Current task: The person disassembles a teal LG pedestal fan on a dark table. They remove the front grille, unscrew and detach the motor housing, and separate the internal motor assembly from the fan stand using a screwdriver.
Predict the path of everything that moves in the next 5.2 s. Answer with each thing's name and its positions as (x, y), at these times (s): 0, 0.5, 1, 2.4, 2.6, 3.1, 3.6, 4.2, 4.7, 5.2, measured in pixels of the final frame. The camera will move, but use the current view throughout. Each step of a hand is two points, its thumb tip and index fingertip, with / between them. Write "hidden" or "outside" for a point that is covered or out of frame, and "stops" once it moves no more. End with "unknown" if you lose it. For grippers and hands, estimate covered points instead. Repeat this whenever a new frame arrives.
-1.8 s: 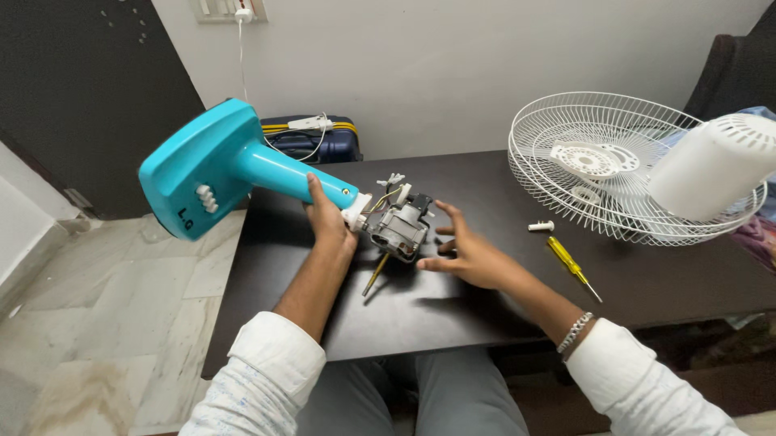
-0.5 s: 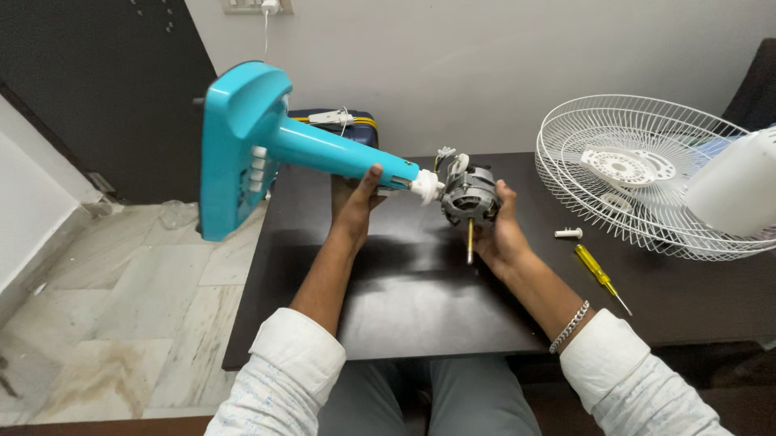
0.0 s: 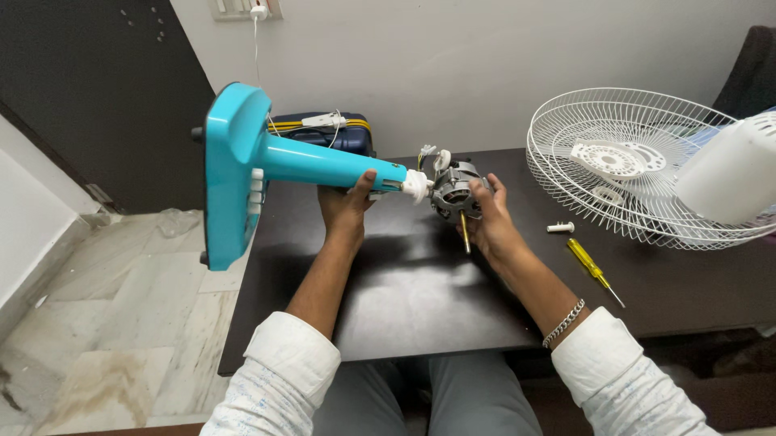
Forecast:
teal fan stand with motor: (302, 162) (308, 165) (312, 163) (315, 204) (314, 208) (320, 206) (311, 205) (304, 223) (304, 220) (305, 215)
white wing bolt: hidden hidden hidden (393, 198) (394, 204) (400, 204) hidden hidden hidden (396, 220)
left hand: (372, 172)/(353, 162) (378, 177)/(366, 160) (372, 169)/(367, 164) (350, 203)/(365, 224) (350, 209)/(367, 231) (365, 231)/(348, 254) (416, 223)/(413, 200) (408, 234)/(398, 217) (406, 232)/(407, 220) (410, 222)/(392, 209)
right hand: (475, 183)/(485, 176) (457, 206)/(495, 176) (470, 201)/(483, 172) (494, 202)/(478, 198) (492, 205)/(477, 203) (473, 216)/(489, 188) (415, 247)/(420, 205) (408, 263)/(411, 218) (406, 262)/(419, 219) (405, 261)/(421, 218)

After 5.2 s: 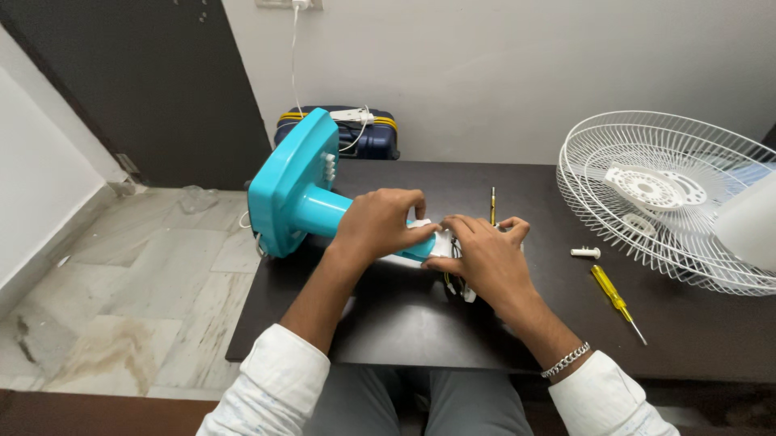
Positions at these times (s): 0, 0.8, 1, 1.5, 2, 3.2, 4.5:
left hand: (434, 229)/(417, 214) (425, 239)/(422, 220) (422, 241)/(429, 215) (423, 247)/(424, 186) (411, 259)/(372, 219) (411, 254)/(368, 221) (409, 264)/(375, 219)
right hand: (425, 268)/(446, 225) (428, 255)/(450, 223) (435, 242)/(448, 233) (414, 227)/(420, 217) (404, 232)/(407, 213) (405, 232)/(398, 215) (416, 241)/(399, 217)

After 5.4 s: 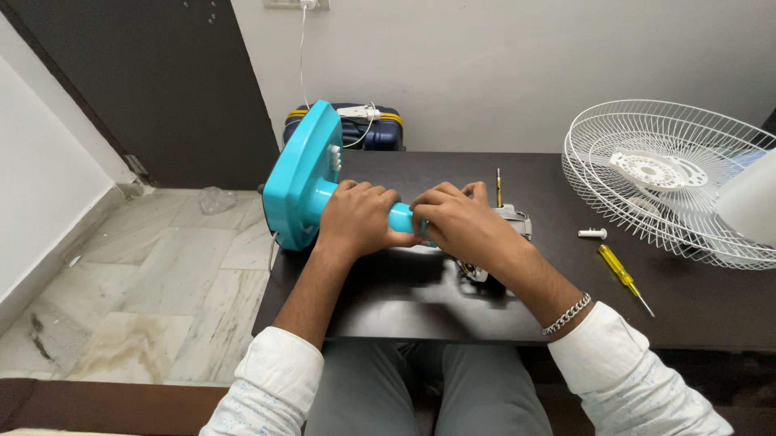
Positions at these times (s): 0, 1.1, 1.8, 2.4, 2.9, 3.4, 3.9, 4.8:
white wing bolt: hidden (430, 220) (427, 215) (427, 212) (435, 214) (430, 217) (431, 225) (566, 230)
right hand: (424, 228)/(417, 222) (433, 219)/(422, 217) (422, 222)/(416, 203) (431, 225)/(418, 194) (418, 219)/(435, 202) (428, 209)/(432, 191) (428, 221)/(426, 218) (566, 239)/(562, 219)

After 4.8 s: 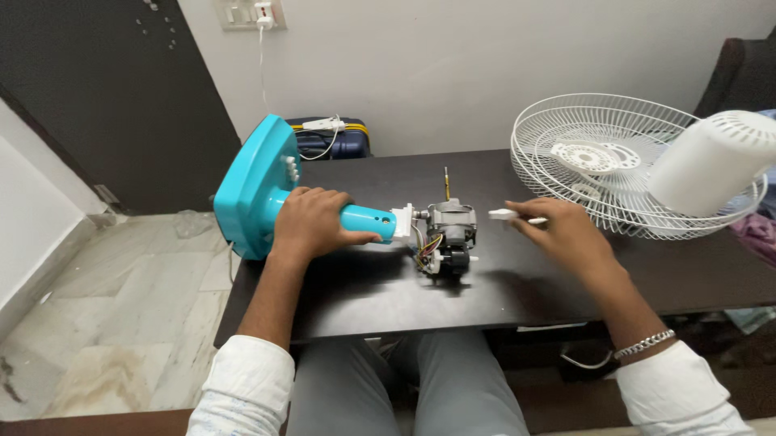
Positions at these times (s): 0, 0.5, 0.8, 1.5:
white wing bolt: (510, 216) (567, 234) (558, 232) (554, 231)
right hand: (511, 224)/(507, 205) (575, 243)/(573, 230) (564, 244)/(562, 230) (548, 256)/(567, 246)

